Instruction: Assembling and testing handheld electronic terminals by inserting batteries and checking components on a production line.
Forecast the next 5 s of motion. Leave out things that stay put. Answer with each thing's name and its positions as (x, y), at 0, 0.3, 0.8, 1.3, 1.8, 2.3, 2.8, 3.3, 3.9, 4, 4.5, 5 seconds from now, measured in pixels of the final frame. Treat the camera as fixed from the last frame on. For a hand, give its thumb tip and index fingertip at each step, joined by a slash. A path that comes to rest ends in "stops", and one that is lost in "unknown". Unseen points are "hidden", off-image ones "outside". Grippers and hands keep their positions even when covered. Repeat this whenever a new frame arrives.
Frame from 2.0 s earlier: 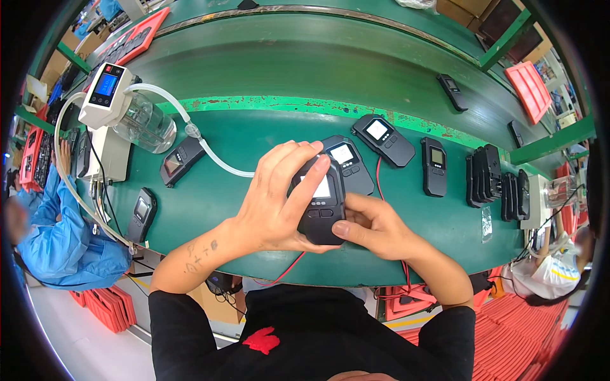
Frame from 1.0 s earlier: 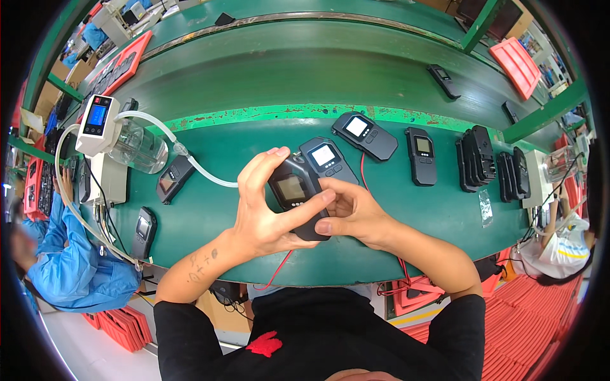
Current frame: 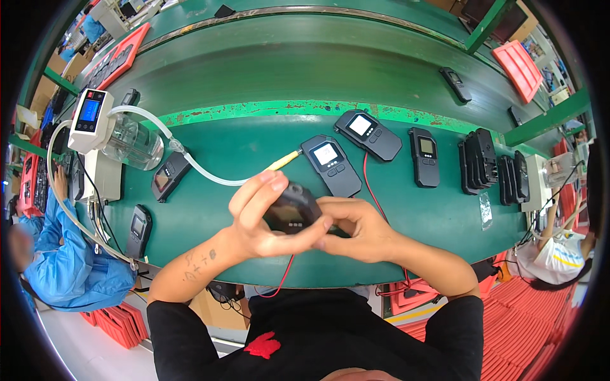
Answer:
black handheld terminal: (294, 211) (303, 202) (294, 212) (290, 215) (293, 213) (291, 213) (294, 212) (292, 213) (294, 215) (291, 215) (294, 213) (294, 242)
left hand: (325, 229)/(329, 224) (326, 226)/(335, 213) (281, 325)/(221, 330) outside (339, 353)/outside (327, 372)/outside outside outside outside outside outside (297, 139)/(293, 133)
right hand: (313, 246)/(305, 227) (316, 227)/(307, 204) (303, 230)/(308, 219) (302, 233)/(311, 222) (303, 234)/(312, 222) (302, 234)/(312, 222) (303, 236)/(305, 218) (302, 237)/(310, 221) (302, 237)/(310, 222) (300, 236)/(309, 223) (301, 234)/(311, 222) (303, 258)/(318, 244)

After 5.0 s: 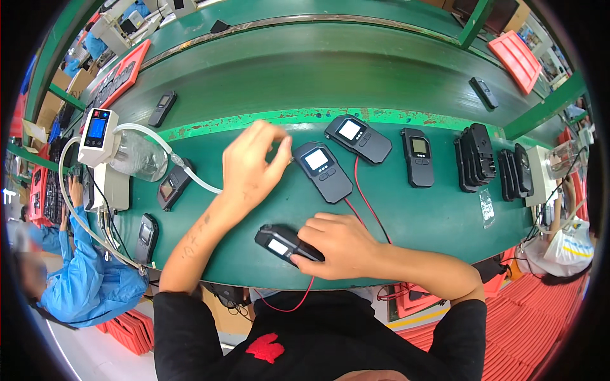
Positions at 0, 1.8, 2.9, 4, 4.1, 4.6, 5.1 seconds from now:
black handheld terminal: (323, 172) (323, 172) (342, 145) (326, 121) (311, 85) (320, 81) (320, 81)
black handheld terminal: (358, 138) (333, 173) (315, 179) stops
black handheld terminal: (163, 109) (163, 109) (163, 109) (163, 109) (163, 109) (222, 87) (266, 155)
battery connector with red wire: hidden hidden hidden (339, 185) (343, 178) (348, 154) (339, 154)
left hand: (288, 147)/(282, 142) (295, 167)/(297, 146) (285, 167)/(290, 151) (285, 90)/(297, 109) (271, 67)/(283, 86) (217, 98)/(212, 83) (293, 183)/(273, 137)
right hand: (298, 261)/(313, 248) (336, 182)/(340, 144) (343, 153)/(343, 140) (361, 146)/(337, 158) (362, 144)/(342, 153) (346, 158)/(348, 146) (343, 168)/(340, 148)

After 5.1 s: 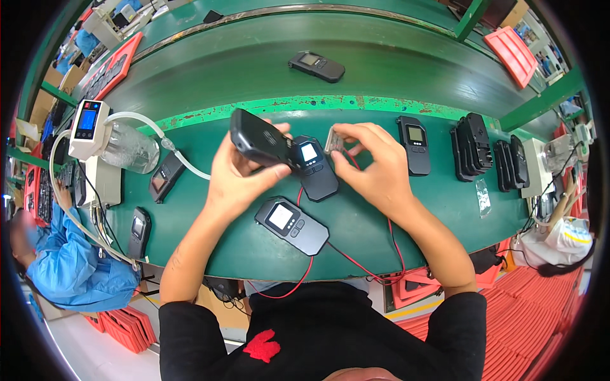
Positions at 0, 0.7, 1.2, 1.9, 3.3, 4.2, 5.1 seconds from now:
black handheld terminal: (291, 226) (291, 226) (291, 226) (291, 226) (278, 245) hidden (287, 226)
black handheld terminal: (315, 169) (315, 169) (315, 169) (315, 169) (315, 169) (322, 165) (300, 173)
black handheld terminal: (262, 140) (279, 162) (307, 142) (333, 128) (339, 130) stops
clear tube with yellow nozzle: (200, 173) (200, 173) (200, 173) (200, 175) (206, 174) (201, 170) (185, 165)
battery connector with red wire: (335, 142) (321, 190) hidden hidden hidden hidden hidden
left hand: (289, 170)/(268, 124) (314, 207)/(298, 150) (293, 177)/(286, 148) (278, 160)/(277, 151) (287, 158)/(282, 149) (283, 159)/(287, 139) (252, 203)/(280, 187)
right hand: (339, 156)/(336, 136) (321, 206)/(317, 173) (336, 173)/(341, 146) (350, 139)/(351, 130) (297, 263)/(262, 244) (322, 190)/(334, 123) (313, 191)/(310, 143)

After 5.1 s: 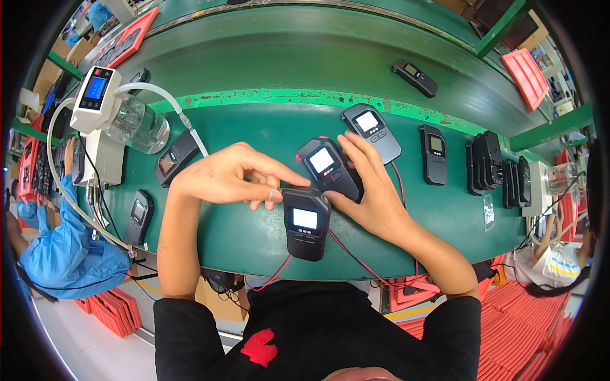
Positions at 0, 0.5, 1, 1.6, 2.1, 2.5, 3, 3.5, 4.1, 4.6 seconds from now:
black handheld terminal: (329, 170) (347, 154) (333, 175) (327, 179) (311, 73) stops
black handheld terminal: (434, 154) (434, 154) (434, 154) (434, 154) (434, 154) (434, 154) (433, 160) (288, 143) (302, 209) (306, 215)
clear tube with yellow nozzle: (203, 150) (202, 159) (216, 177) stops
battery connector with yellow tab and red wire: hidden hidden hidden (355, 179) (330, 180) (333, 176) (337, 172) (341, 167) (330, 211) (330, 219)
left hand: (273, 197)/(303, 182) (282, 177)/(298, 165) (316, 159)/(324, 155) (307, 142)/(306, 161) (284, 117)/(294, 108) (406, 146)/(405, 121) (423, 183)/(433, 142) (326, 182)/(300, 100) (326, 240)/(325, 223) (328, 225)/(329, 233)
right hand: (335, 189)/(339, 140) (351, 173)/(357, 144) (347, 182)/(344, 166) (380, 139)/(350, 176) (336, 180)/(333, 169) (335, 186)/(336, 167) (331, 190)/(330, 168) (342, 179)/(344, 155) (332, 227)/(329, 197) (331, 235)/(327, 205)

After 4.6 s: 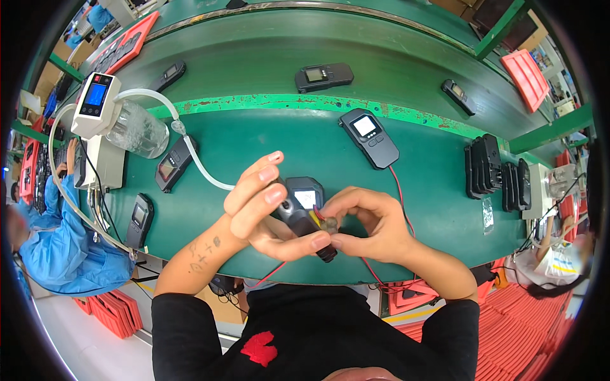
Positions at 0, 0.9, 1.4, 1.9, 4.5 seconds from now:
black handheld terminal: (301, 221) (328, 182) (350, 151) (354, 149) (368, 136)
left hand: (324, 231)/(323, 239) (343, 201)/(351, 172) (306, 175)/(314, 166) (308, 181)/(312, 178) (312, 181)/(312, 180)
right hand: (327, 240)/(323, 211) (329, 204)/(333, 183) (357, 165)/(349, 158) (360, 161)/(353, 156) (379, 137)/(390, 121)

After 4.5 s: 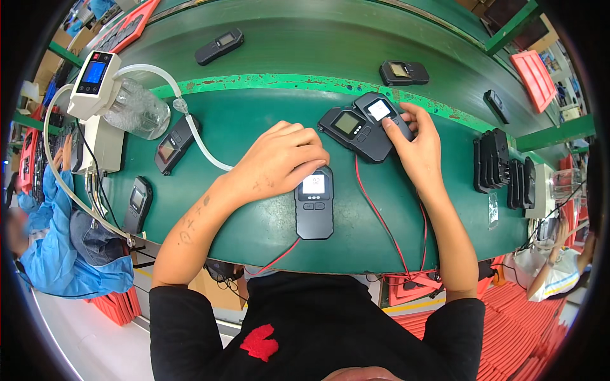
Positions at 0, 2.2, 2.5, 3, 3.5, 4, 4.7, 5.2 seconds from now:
black handheld terminal: (385, 118) (348, 156) stops
black handheld terminal: (355, 132) (355, 132) (355, 132) (355, 132) (355, 132) (377, 123) stops
clear tube with yellow nozzle: (217, 163) (202, 147) (201, 145) (221, 142) (223, 146) (224, 151) (238, 158) (238, 158)
left hand: (320, 165)/(320, 164) (281, 175)/(285, 164) (282, 170)/(289, 158) (307, 152)/(311, 134) (306, 148)/(321, 123) (311, 146)/(317, 126) (318, 190)/(322, 161) (318, 244)/(345, 170)
right hand: (389, 123)/(401, 107) (354, 158)/(351, 151) (353, 160)/(350, 150) (355, 161)/(355, 133) (358, 165)/(365, 132) (383, 140)/(392, 117) (380, 143)/(394, 122) (380, 143)/(393, 123)

